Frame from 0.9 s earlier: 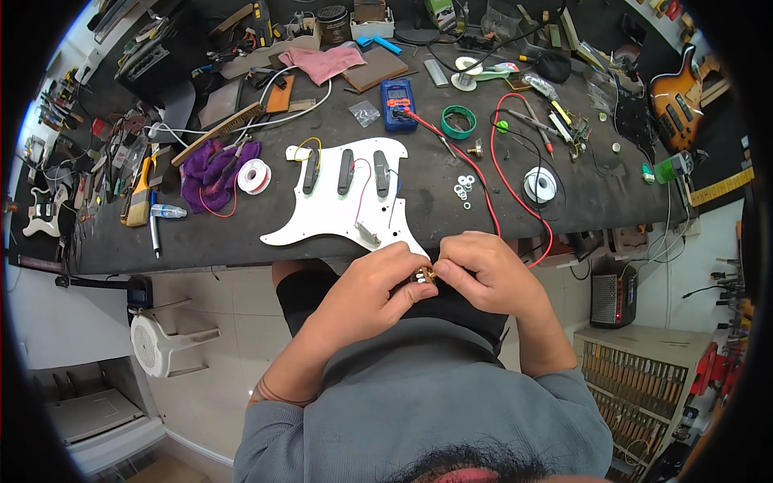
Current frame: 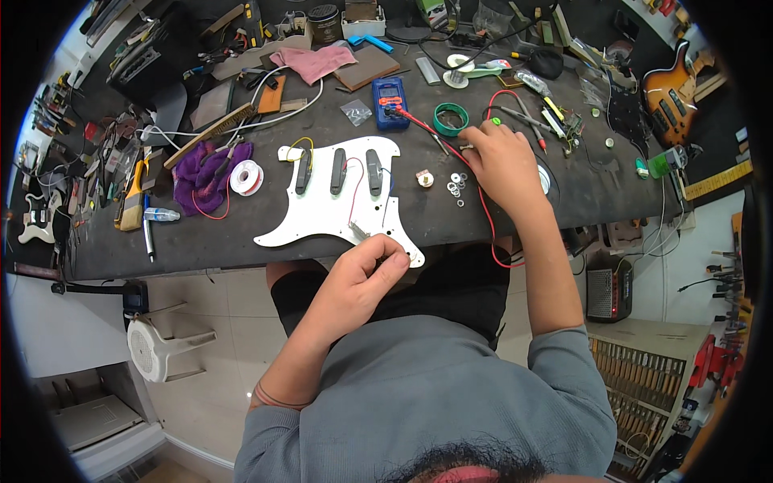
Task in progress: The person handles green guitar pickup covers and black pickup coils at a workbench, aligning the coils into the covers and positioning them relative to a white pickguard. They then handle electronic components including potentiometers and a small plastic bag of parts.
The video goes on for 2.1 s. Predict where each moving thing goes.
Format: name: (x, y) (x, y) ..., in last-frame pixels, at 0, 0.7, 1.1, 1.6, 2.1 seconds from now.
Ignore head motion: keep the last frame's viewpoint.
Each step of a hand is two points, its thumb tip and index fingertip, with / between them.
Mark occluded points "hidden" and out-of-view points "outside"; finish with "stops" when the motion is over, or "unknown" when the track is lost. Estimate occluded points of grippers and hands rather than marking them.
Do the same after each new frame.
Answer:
metal potentiometer with brass shaft: hidden (416, 235) (413, 261) (415, 262) (423, 255)
round silver-backed potentiometer: hidden (386, 258) (396, 271) (398, 271) (405, 268)
left hand: (406, 259)/(406, 265) (418, 259)/(400, 258) (422, 277)/(412, 271) stops
right hand: (466, 151)/(471, 144) (426, 244)/(422, 226) (430, 251)/(430, 256) (431, 260)/(434, 262) (437, 248)/(427, 238)

